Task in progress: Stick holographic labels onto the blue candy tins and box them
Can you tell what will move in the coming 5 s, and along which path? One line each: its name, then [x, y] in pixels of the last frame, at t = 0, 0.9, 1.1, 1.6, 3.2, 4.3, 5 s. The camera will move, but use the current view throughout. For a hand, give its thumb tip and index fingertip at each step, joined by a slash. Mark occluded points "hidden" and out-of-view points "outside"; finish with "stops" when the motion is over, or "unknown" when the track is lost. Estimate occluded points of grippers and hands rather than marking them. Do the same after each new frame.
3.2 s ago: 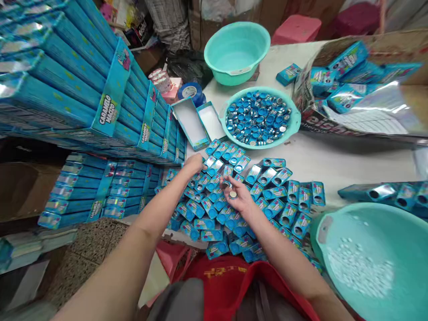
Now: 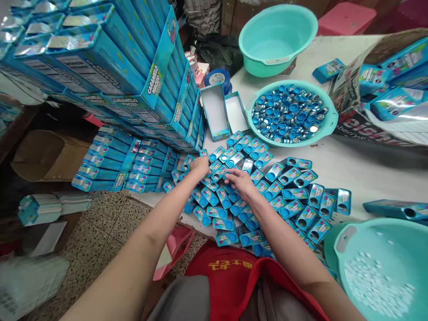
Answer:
handful of blue and silver caps: [231, 184] hidden hidden hidden [240, 203] [226, 202] hidden
left hand: [212, 173]/[209, 165] [217, 157]/[210, 153] [214, 156]/[209, 153] [225, 183]/[226, 179] [226, 190]/[224, 183] [200, 179]/[197, 169] [192, 191]/[191, 187]
right hand: [223, 174]/[224, 172] [217, 177]/[217, 172] [214, 174]/[214, 167] unknown

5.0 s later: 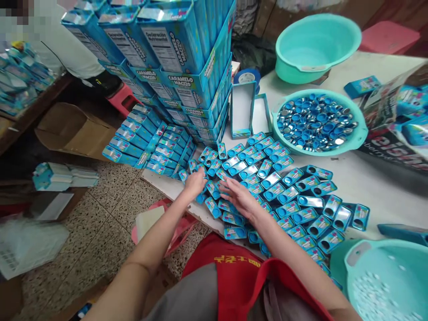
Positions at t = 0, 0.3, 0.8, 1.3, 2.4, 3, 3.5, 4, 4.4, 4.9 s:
handful of blue and silver caps: hidden hidden hidden [330, 139] [245, 188] [241, 187] [243, 182] [243, 182] [251, 182] [228, 193]
left hand: [208, 181]/[207, 177] [204, 175]/[201, 173] stops
right hand: [227, 179]/[225, 177] [272, 155]/[268, 156] [301, 128]/[312, 125] [325, 114]/[327, 129] [238, 171]/[242, 175] [235, 169]/[240, 175] [243, 162]/[241, 169] [241, 164]/[237, 171] [246, 168]/[245, 174] [221, 183]/[220, 178]

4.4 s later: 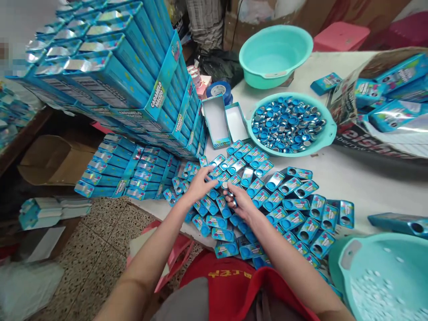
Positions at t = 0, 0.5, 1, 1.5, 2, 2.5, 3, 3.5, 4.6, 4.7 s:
handful of blue and silver caps: [231, 196] [211, 211] [217, 207] [225, 225] [212, 235] [202, 234] [213, 234] [210, 223] [208, 222] [206, 220]
left hand: [216, 180]/[215, 167] [195, 186]/[198, 184] [187, 177]/[184, 177] [190, 180]/[187, 171] [201, 218]/[201, 215] [197, 224]/[201, 224] [189, 209]/[187, 199] [196, 200]/[193, 196] [180, 192]/[177, 191] [181, 193]/[178, 193]
right hand: [224, 182]/[225, 188] [202, 201]/[201, 196] [205, 194]/[206, 196] [213, 210]/[216, 209] [202, 221]/[206, 224] [196, 222]/[202, 225] [205, 223]/[206, 217] [201, 215]/[205, 212] [200, 210]/[201, 210] [200, 209]/[201, 209]

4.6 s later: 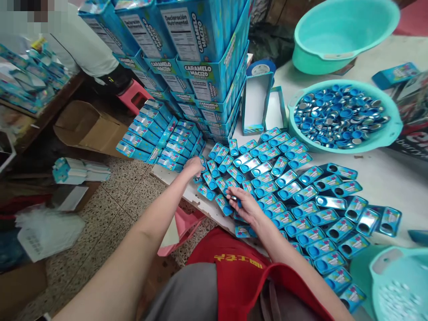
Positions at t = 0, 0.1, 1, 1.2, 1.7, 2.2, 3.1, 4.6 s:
handful of blue and silver caps: [235, 200] [234, 198] [235, 199] [229, 198] [231, 199] [238, 197] [279, 202] hidden
left hand: [204, 170]/[201, 168] [204, 170]/[202, 170] [231, 199]/[232, 200] [227, 198]/[230, 195] [197, 177]/[192, 175] [196, 177]/[194, 181] [276, 204]/[276, 204] [318, 180]/[321, 169]
right hand: [228, 188]/[229, 188] [228, 187]/[229, 187] [230, 183]/[228, 182] [226, 185]/[225, 181] [229, 186]/[229, 189] [235, 185]/[237, 188] [282, 187]/[277, 191] [394, 92]/[377, 102]

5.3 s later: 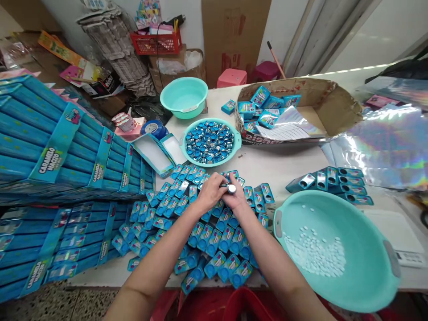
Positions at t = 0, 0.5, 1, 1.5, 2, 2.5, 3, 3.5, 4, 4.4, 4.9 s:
handful of blue and silver caps: [229, 188] [236, 205] [246, 210] [243, 220] [258, 225] [257, 230] [271, 247] [274, 236] [278, 249] [281, 244] [280, 243]
left hand: [225, 185]/[229, 183] [221, 173]/[220, 169] [226, 172]/[225, 167] [233, 197]/[237, 196] [235, 188]/[237, 178] [248, 217]/[255, 219] [250, 199]/[250, 191] [266, 218]/[260, 209] [261, 203]/[262, 194] [276, 219]/[272, 209] [272, 223]/[272, 222]
right hand: [227, 169]/[226, 174] [238, 190]/[235, 196] [245, 194]/[240, 198] [239, 207]/[235, 207] [252, 212]/[249, 211] [251, 213]/[253, 214] [265, 227]/[259, 224] [265, 223]/[266, 226] [276, 228]/[273, 227] [281, 221]/[273, 221] [280, 216]/[271, 219]

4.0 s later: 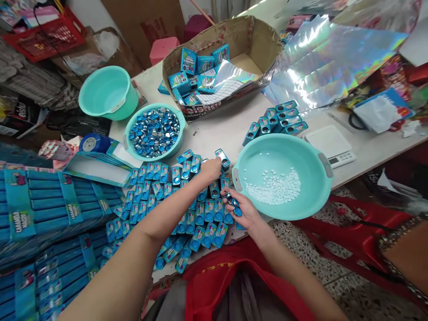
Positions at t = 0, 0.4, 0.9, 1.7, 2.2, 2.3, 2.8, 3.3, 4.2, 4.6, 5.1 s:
handful of blue and silver caps: [233, 205] [235, 200] [233, 200] [236, 202] [225, 216] [225, 215] [232, 216] [247, 221] [265, 225] [263, 227] [260, 230]
left hand: [219, 172]/[218, 164] [229, 181]/[226, 173] [225, 186]/[227, 185] [225, 161]/[225, 152] [211, 198]/[213, 197] [212, 192]/[212, 189] [219, 192]/[215, 187] [224, 194]/[224, 194] [225, 190]/[225, 183] [222, 191]/[226, 184] [236, 225]/[229, 200]
right hand: [227, 189]/[227, 189] [229, 181]/[226, 184] [226, 178]/[224, 183] [229, 184]/[225, 187] [219, 197]/[216, 204] [221, 200]/[218, 204] [226, 207]/[226, 203] [243, 211]/[238, 207] [250, 222]/[262, 221] [247, 226]/[259, 220] [241, 229]/[255, 223]

